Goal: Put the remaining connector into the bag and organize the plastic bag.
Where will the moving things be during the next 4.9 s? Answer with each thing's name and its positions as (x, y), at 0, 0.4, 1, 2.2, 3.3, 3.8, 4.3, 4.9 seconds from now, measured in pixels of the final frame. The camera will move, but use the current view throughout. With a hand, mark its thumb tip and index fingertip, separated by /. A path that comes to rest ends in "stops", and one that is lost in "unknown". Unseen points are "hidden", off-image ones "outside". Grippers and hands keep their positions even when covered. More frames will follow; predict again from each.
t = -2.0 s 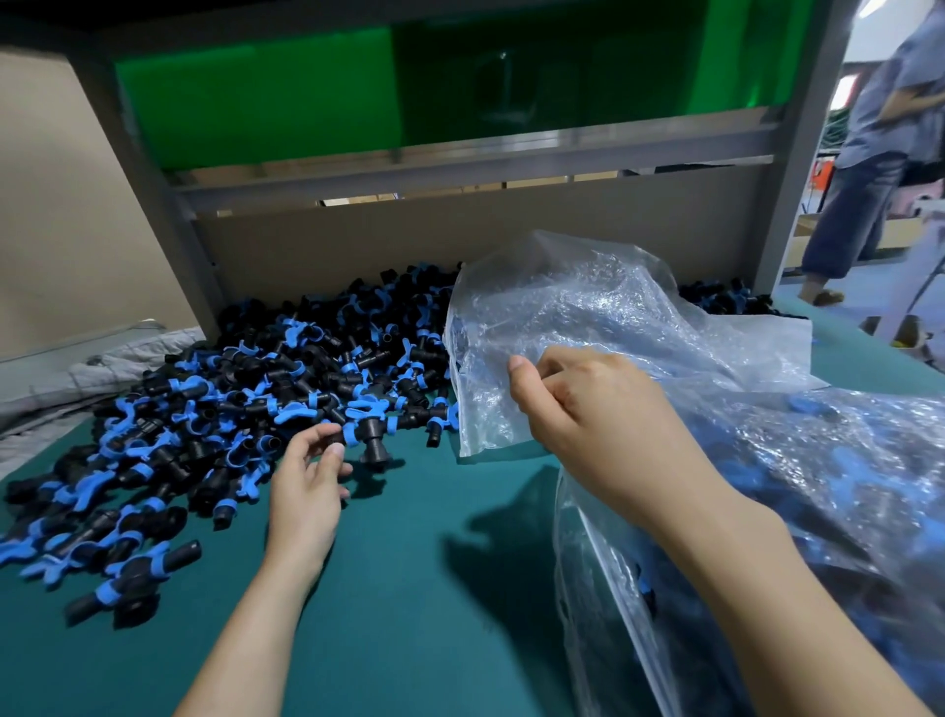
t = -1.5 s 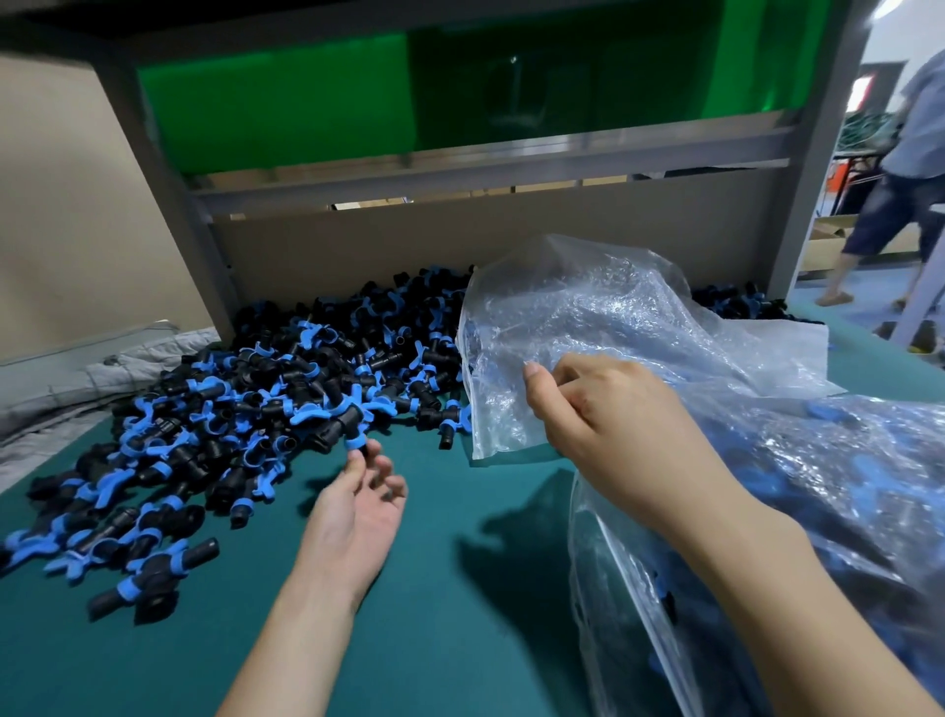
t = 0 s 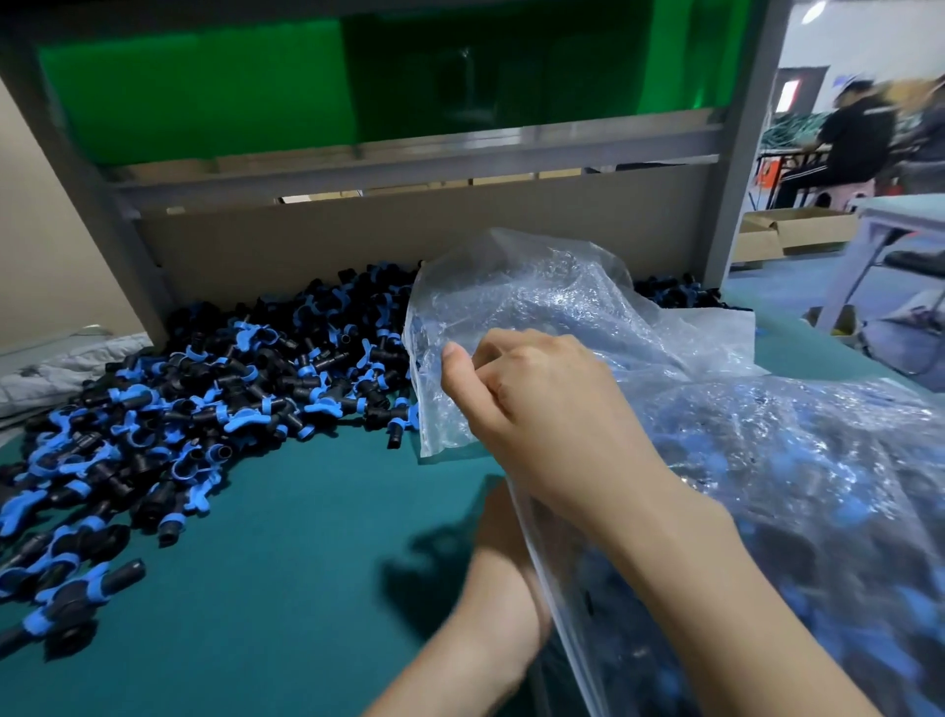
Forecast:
clear plastic bag filled with connectors: (746, 540) (758, 533) (729, 533) (717, 543) (706, 551) (698, 545) (694, 544) (710, 546)
black and blue valve connector: hidden hidden hidden (324, 416) (357, 469) (313, 443) (294, 435) (488, 488)
right hand: (442, 344)/(515, 428) (443, 339)/(514, 424) (439, 352)/(508, 430) (467, 357)/(524, 427) (459, 373)/(518, 429) (458, 378)/(521, 434) (457, 381)/(518, 435) (451, 360)/(505, 430)

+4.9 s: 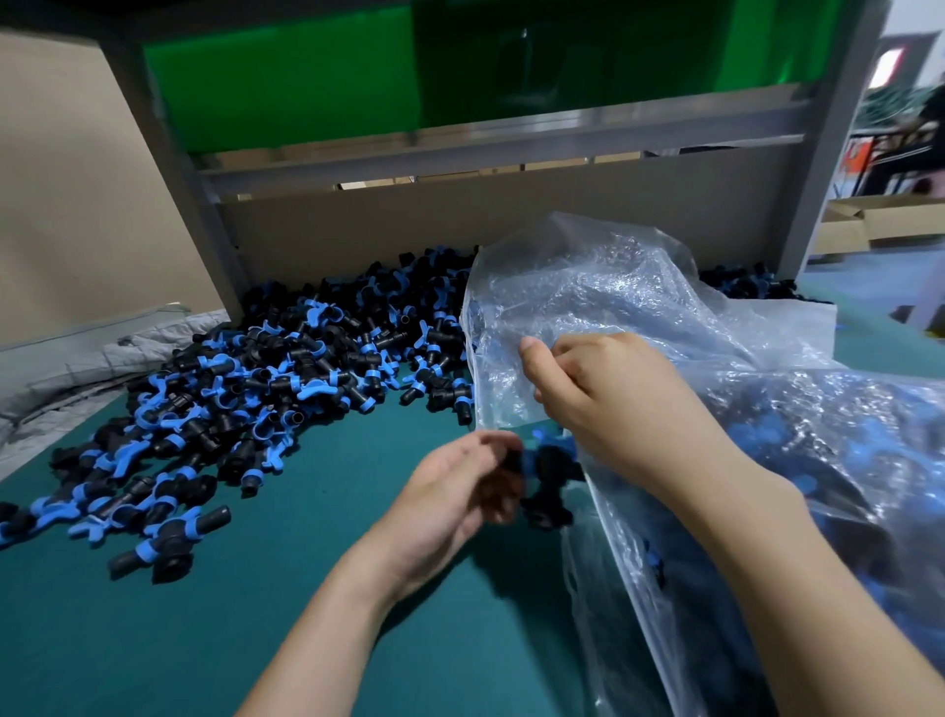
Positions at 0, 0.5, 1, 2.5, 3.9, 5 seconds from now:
clear plastic bag filled with connectors: (783, 532) (805, 536) (787, 532) (781, 537) (802, 557) (789, 548)
black and blue valve connector: hidden hidden hidden (424, 421) (664, 627) hidden

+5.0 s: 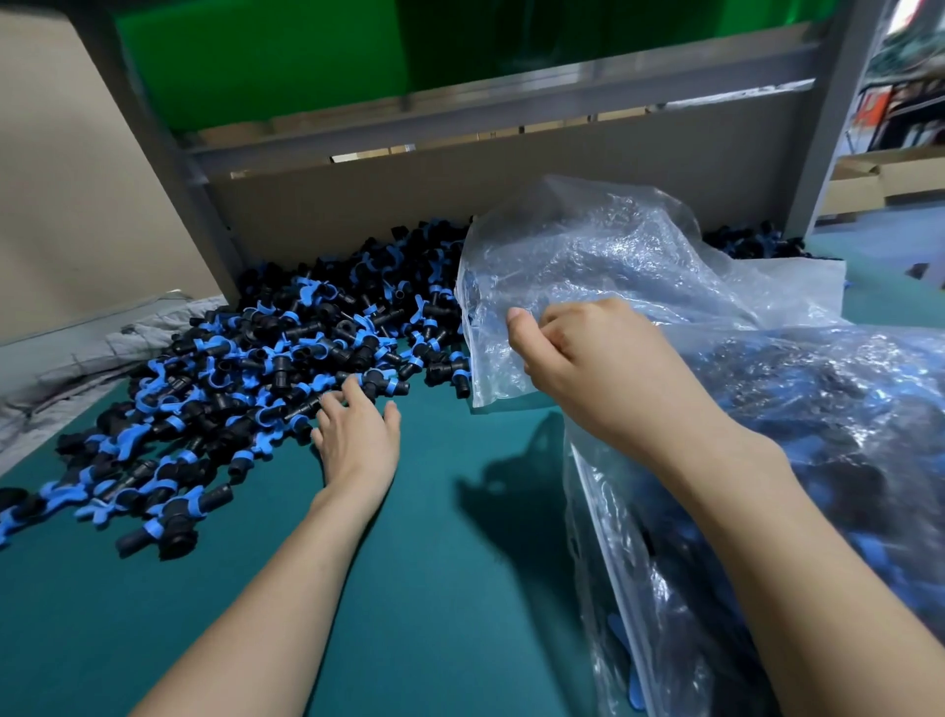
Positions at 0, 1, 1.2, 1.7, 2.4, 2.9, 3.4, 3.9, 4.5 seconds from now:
clear plastic bag filled with connectors: (786, 506) (780, 507) (777, 505) (773, 505) (803, 532) (794, 529) (772, 521) (777, 515) (780, 506)
black and blue valve connector: (375, 383) (323, 399) (338, 401) (361, 382) (589, 531) hidden hidden hidden hidden
black and blue valve connector: hidden hidden hidden hidden (290, 429) (290, 429) (290, 429) (285, 410) (302, 417)
left hand: (385, 401)/(348, 382) (321, 415)/(338, 405) (350, 409)/(359, 402) (354, 405)/(370, 397) (583, 558)/(575, 506) (698, 649)/(703, 629) (391, 460)/(390, 430) (301, 427)/(293, 417) (345, 416)/(315, 400)

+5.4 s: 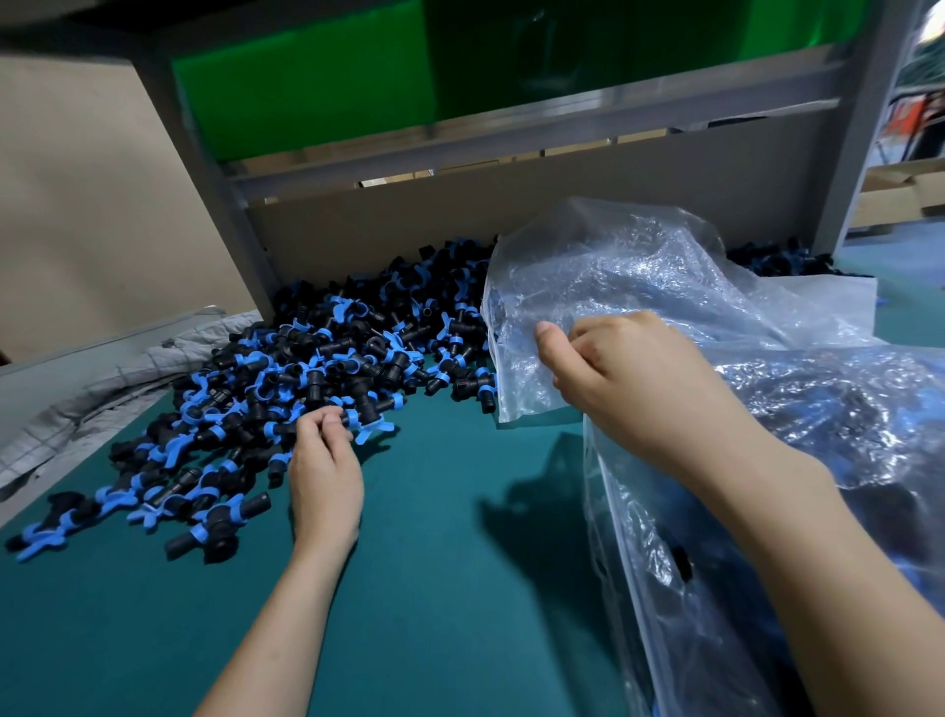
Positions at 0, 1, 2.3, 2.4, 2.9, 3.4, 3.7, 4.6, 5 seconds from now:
clear plastic bag filled with connectors: (797, 525) (778, 519) (849, 562) (847, 561) (838, 559) (831, 554) (834, 552) (838, 550) (829, 546)
black and blue valve connector: (365, 415) (388, 399) (640, 551) (622, 536) (632, 540) (598, 553) (618, 574) (607, 533) hidden
left hand: (329, 414)/(341, 414) (383, 435)/(390, 418) (624, 528)/(648, 513) (594, 511)/(612, 490) (607, 521)/(613, 500) (621, 555)/(620, 526) (666, 588)/(651, 561) (622, 543)/(619, 501) unknown

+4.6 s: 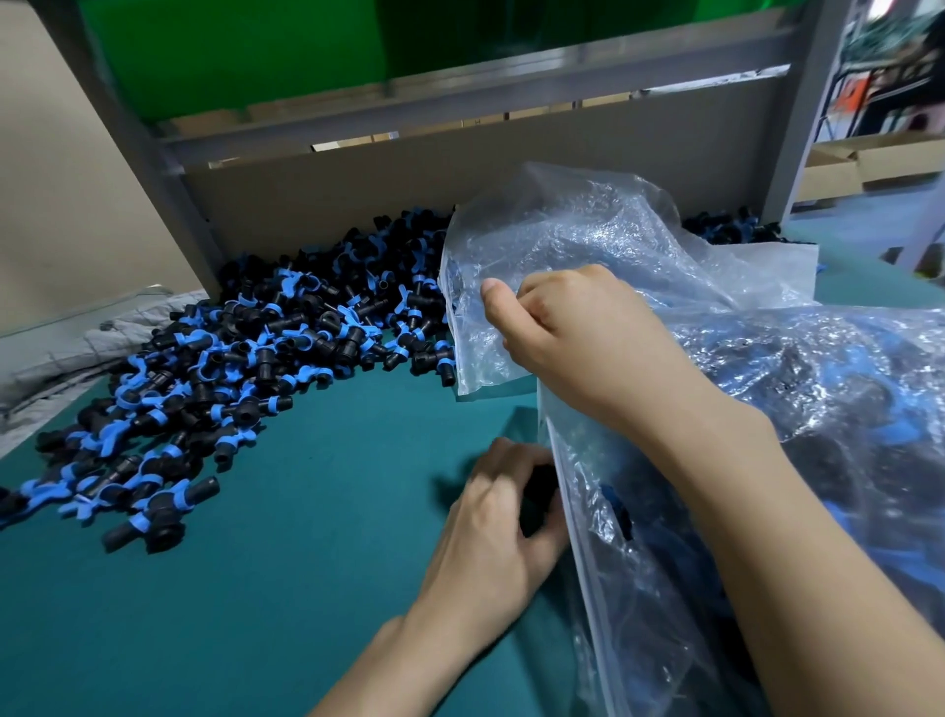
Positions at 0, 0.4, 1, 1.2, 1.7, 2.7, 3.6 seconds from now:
clear plastic bag filled with connectors: (771, 500) (764, 496) (747, 492) (745, 489) (754, 477) (743, 483) (734, 482)
black and blue valve connector: hidden hidden hidden hidden (308, 375) (354, 395) (356, 386)

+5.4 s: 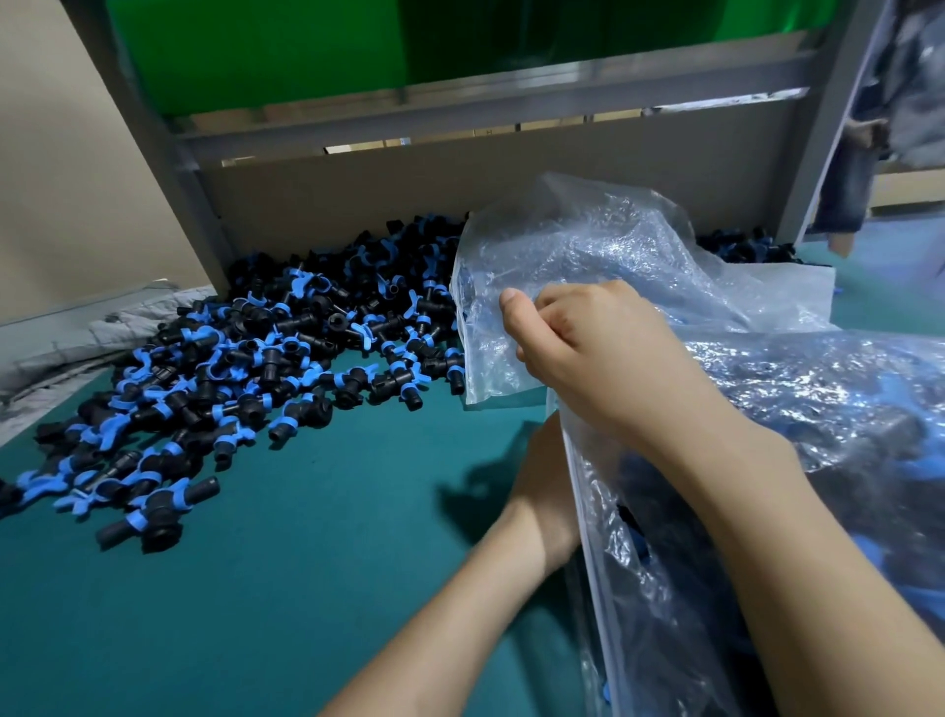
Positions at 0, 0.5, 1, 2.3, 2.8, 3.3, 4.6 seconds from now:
clear plastic bag filled with connectors: (780, 514) (779, 511) (780, 498) (782, 515) (796, 536) (943, 617) outside
black and blue valve connector: (399, 381) (399, 381) (398, 379) (517, 439) (535, 478) (552, 515) (543, 634)
right hand: (502, 287)/(550, 360) (502, 289)/(554, 364) (504, 292)/(557, 366) (509, 278)/(559, 363) (500, 292)/(553, 371) (571, 398)/(568, 374) outside/(616, 702)

